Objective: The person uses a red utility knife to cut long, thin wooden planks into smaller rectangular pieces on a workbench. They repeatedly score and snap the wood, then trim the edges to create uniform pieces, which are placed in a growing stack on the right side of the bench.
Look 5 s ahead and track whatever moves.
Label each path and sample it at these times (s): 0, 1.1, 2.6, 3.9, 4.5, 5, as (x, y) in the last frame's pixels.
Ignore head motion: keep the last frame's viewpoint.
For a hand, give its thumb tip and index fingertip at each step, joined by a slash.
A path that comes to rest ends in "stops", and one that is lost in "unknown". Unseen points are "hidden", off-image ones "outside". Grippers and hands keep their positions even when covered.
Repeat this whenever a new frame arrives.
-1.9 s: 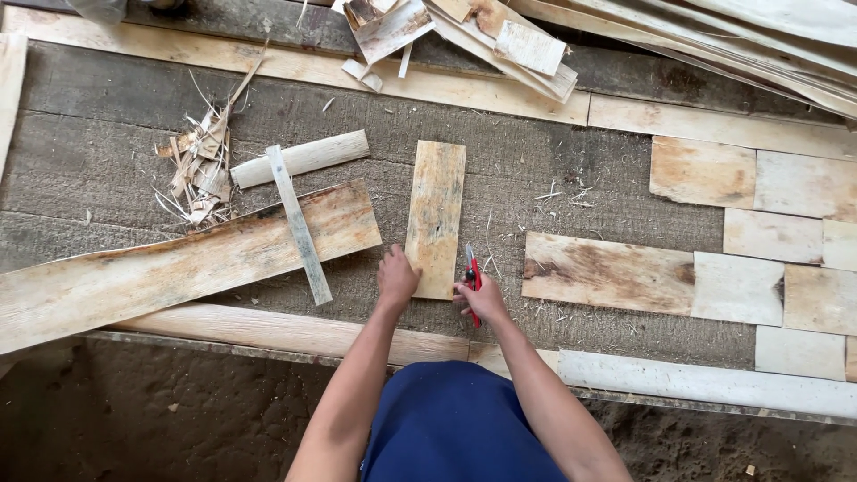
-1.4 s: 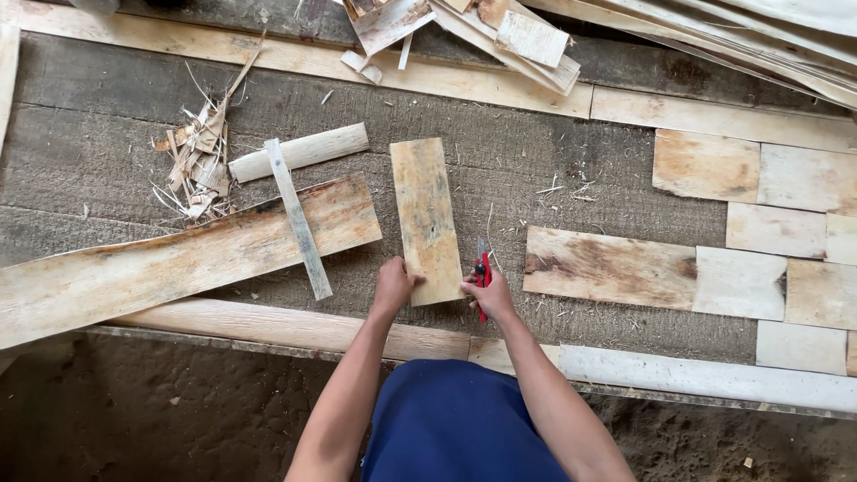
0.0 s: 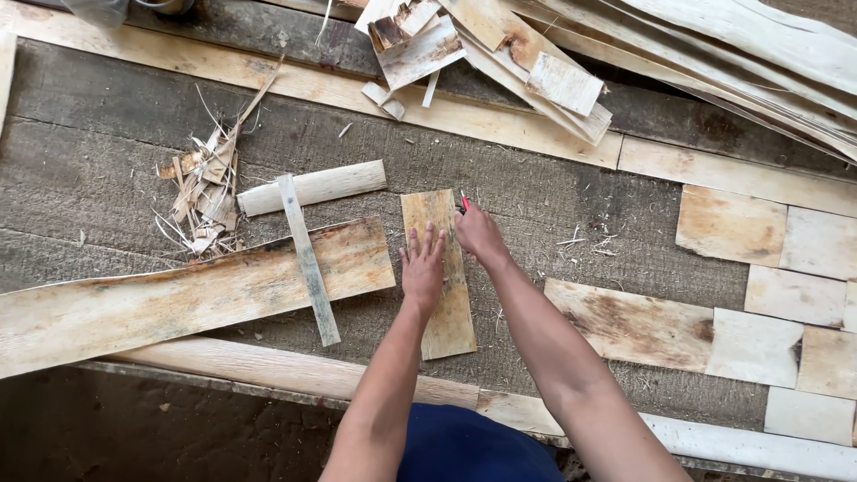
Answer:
red utility knife: (465, 205) (457, 203) (470, 278) (477, 324) (478, 345) (482, 360)
left hand: (444, 281)/(443, 234) (445, 281)/(444, 233) (437, 269)/(444, 255) (457, 327)/(458, 291) (459, 337)/(461, 303) (460, 336)/(460, 301)
right hand: (455, 218)/(466, 222) (445, 217)/(459, 220) (457, 295)/(466, 298) (461, 346)/(469, 347) (464, 363)/(474, 362) (471, 376)/(483, 372)

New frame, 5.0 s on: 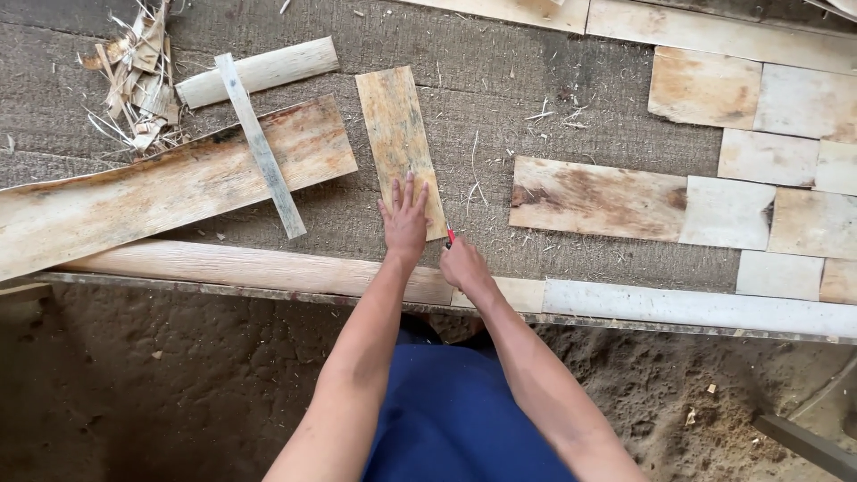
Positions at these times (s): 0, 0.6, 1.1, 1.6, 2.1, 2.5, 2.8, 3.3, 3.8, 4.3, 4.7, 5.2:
red utility knife: (451, 237) (456, 257) (468, 271) (474, 266) (476, 237) (463, 236) (496, 209) (555, 215) (567, 216) (660, 211) (701, 215) (727, 183)
short yellowish rectangular veneer piece: (400, 155) (403, 157) (400, 161) (400, 162) (401, 163) (403, 163) (449, 148) (518, 165) (529, 168) (555, 234) (597, 187) (635, 147)
left hand: (430, 224)/(427, 186) (432, 226)/(426, 188) (422, 229)/(377, 192) (410, 226)/(376, 199) (400, 217)/(378, 205) (400, 221)/(374, 211) (431, 220)/(425, 206) (490, 240)/(487, 224) (502, 245)/(499, 227) (487, 256)/(497, 236) (520, 168)/(499, 150) (561, 147)/(551, 110)
right hand: (440, 251)/(454, 252) (449, 265)/(459, 269) (453, 272)/(458, 280) (460, 269)/(466, 275) (461, 247)/(464, 246) (442, 242)/(451, 234) (467, 216)/(480, 216) (528, 221)/(541, 219) (538, 222)/(550, 218) (653, 204)/(638, 204) (680, 203)/(687, 202) (706, 177)/(709, 175)

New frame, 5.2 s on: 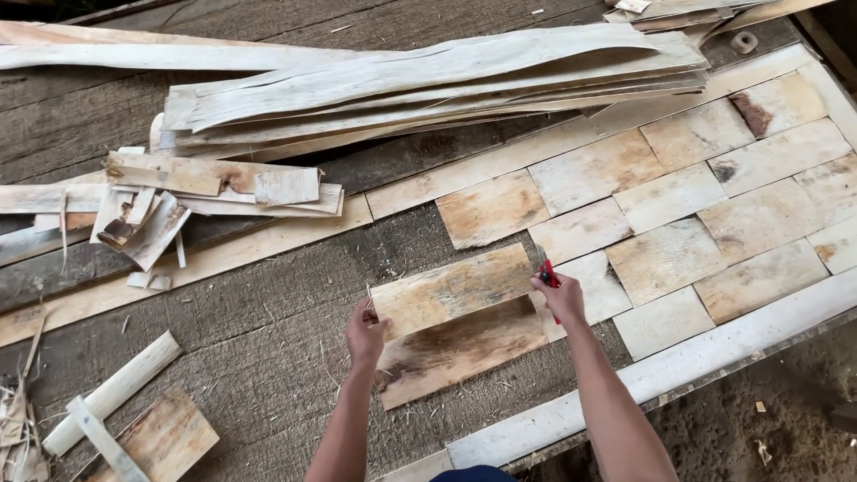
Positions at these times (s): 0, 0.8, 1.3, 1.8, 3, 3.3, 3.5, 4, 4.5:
red utility knife: (549, 278) (551, 253) stops
short yellowish rectangular veneer piece: (454, 291) (465, 274) stops
left hand: (390, 325)/(367, 299) (406, 309)/(388, 291) (408, 308)/(390, 289) (410, 311)/(390, 287) (412, 321)/(389, 289) stops
right hand: (528, 283)/(534, 277) (539, 265)/(543, 261) stops

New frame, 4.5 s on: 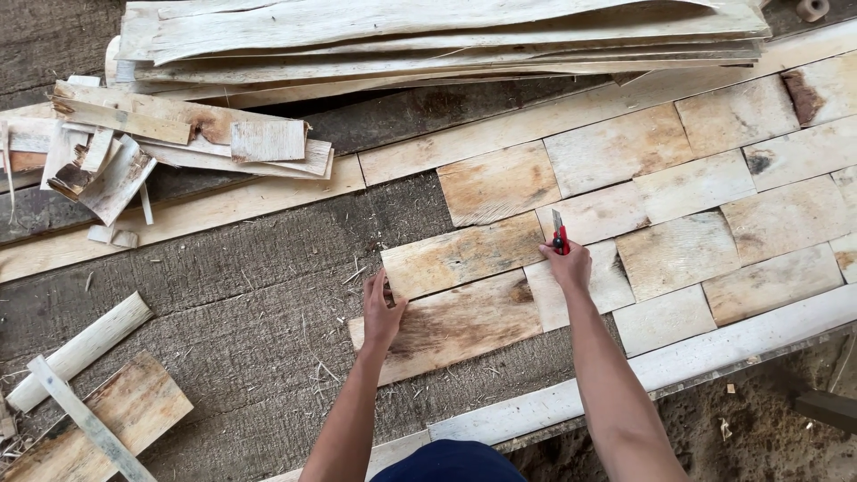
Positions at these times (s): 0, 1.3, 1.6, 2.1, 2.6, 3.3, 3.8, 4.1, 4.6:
red utility knife: (560, 238) (550, 322) (551, 321) (550, 319) (561, 323) (420, 402) (366, 451) (335, 445) (256, 459)
narrow grey-stained wood strip: (91, 420) (91, 420) (91, 420) (91, 420) (91, 420) (91, 420) (91, 420) (91, 420) (106, 412)
left hand: (406, 303)/(383, 272) (372, 383)/(358, 356) (371, 380)/(361, 353) (371, 381)/(363, 354) (375, 385)/(360, 355) (335, 454)/(328, 440) outside outside (141, 468)/(103, 476)
right hand: (541, 249)/(545, 245) (525, 333)/(535, 321) (526, 330)/(537, 318) (527, 328)/(538, 316) (542, 330)/(545, 318) (407, 409)/(409, 405) (354, 468)/(356, 459) (319, 462)/(324, 445) (236, 474)/(252, 453)

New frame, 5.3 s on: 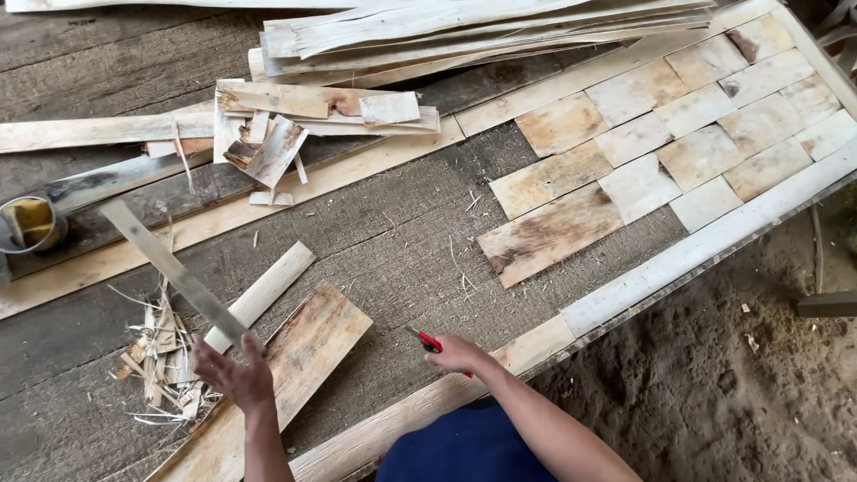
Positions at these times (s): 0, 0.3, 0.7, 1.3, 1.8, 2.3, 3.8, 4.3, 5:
red utility knife: (433, 344) (427, 351) (425, 353) (444, 318) (468, 295) (472, 291) (440, 346) (408, 342) (313, 349)
long wide veneer plank: (241, 418) (241, 418) outside outside (252, 466) (272, 399) (271, 417) (270, 411) (261, 418)
narrow grey-stained wood strip: (174, 272) (201, 276) stops
left hand: (247, 338)/(203, 335) (267, 364)/(251, 353) (268, 369)/(272, 357) (292, 374)/(282, 365) (283, 400)/(287, 400) (308, 369)/(312, 376) (346, 386)/(340, 374) (326, 376)/(321, 363) (314, 380)/(294, 355)
right hand: (425, 359)/(432, 361) (420, 365)/(424, 369) (413, 361)/(415, 359) (425, 319)/(432, 316) (452, 290)/(457, 288) (486, 262)/(458, 279) (424, 342)/(427, 340) (394, 337)/(397, 339) (310, 366)/(323, 363)

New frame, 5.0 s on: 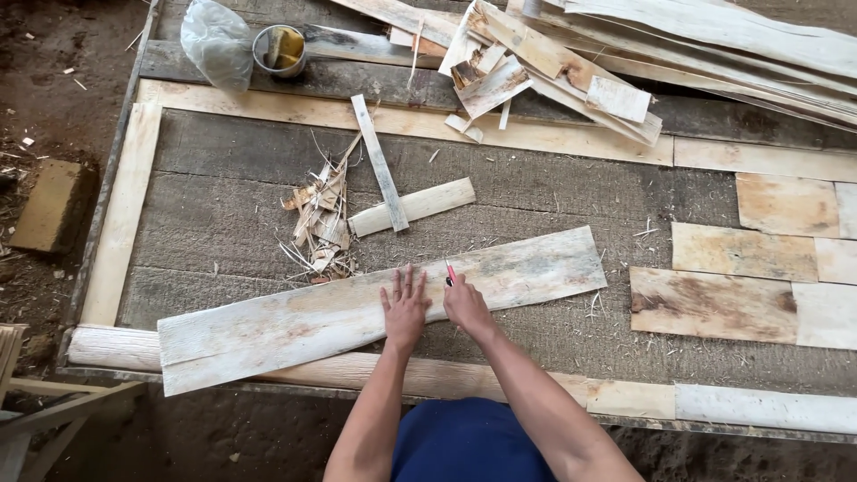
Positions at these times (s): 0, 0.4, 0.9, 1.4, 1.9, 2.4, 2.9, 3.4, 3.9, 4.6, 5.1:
red utility knife: (453, 277) (451, 275) (459, 303) (473, 336) (510, 297) (502, 300) (500, 301) (498, 304) (504, 307) (555, 321) (552, 319)
narrow grey-stained wood strip: (379, 162) (379, 162) (379, 162) (379, 162) (379, 162) (387, 157) (444, 164) outside stops
short pale wooden slat: (412, 206) (412, 206) (412, 206) (412, 206) (412, 206) (412, 206) (412, 206) (416, 207) (415, 206) (398, 259) (407, 256)
right hand: (445, 290)/(452, 293) (443, 290)/(451, 294) (453, 324)/(460, 322) (463, 347)/(474, 355) (506, 301)/(513, 302) (496, 304)/(505, 306) (489, 307)/(503, 315) (488, 310)/(505, 313) (497, 310)/(501, 308) (546, 316)/(545, 312) (540, 300)/(540, 303)

